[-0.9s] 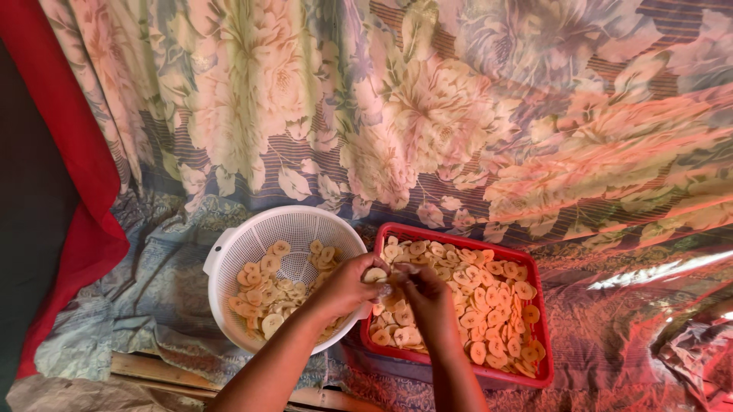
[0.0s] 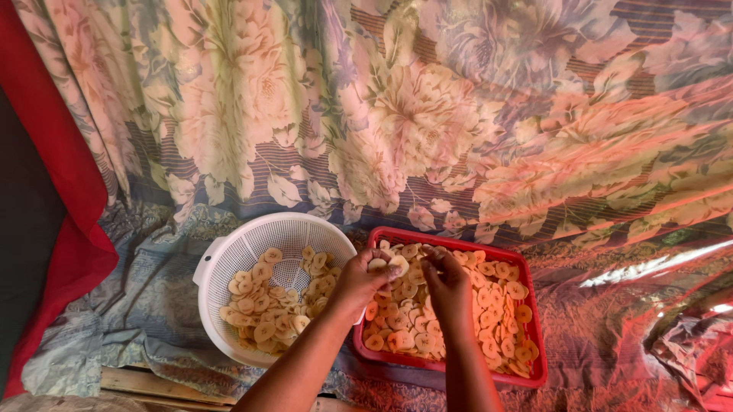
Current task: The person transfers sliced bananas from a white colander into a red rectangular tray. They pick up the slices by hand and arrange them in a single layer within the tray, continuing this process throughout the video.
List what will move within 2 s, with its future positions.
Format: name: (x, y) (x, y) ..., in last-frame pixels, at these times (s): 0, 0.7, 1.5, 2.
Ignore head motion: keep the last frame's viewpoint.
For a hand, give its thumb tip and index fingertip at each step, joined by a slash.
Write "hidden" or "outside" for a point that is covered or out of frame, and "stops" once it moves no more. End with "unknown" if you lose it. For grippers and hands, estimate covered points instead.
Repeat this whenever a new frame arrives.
left hand: (398, 269)/(392, 263) (387, 284)/(402, 255) (389, 285)/(402, 256) (387, 275)/(402, 249)
right hand: (422, 262)/(422, 254) (402, 290)/(400, 269) (422, 275)/(419, 260) (407, 282)/(405, 270)

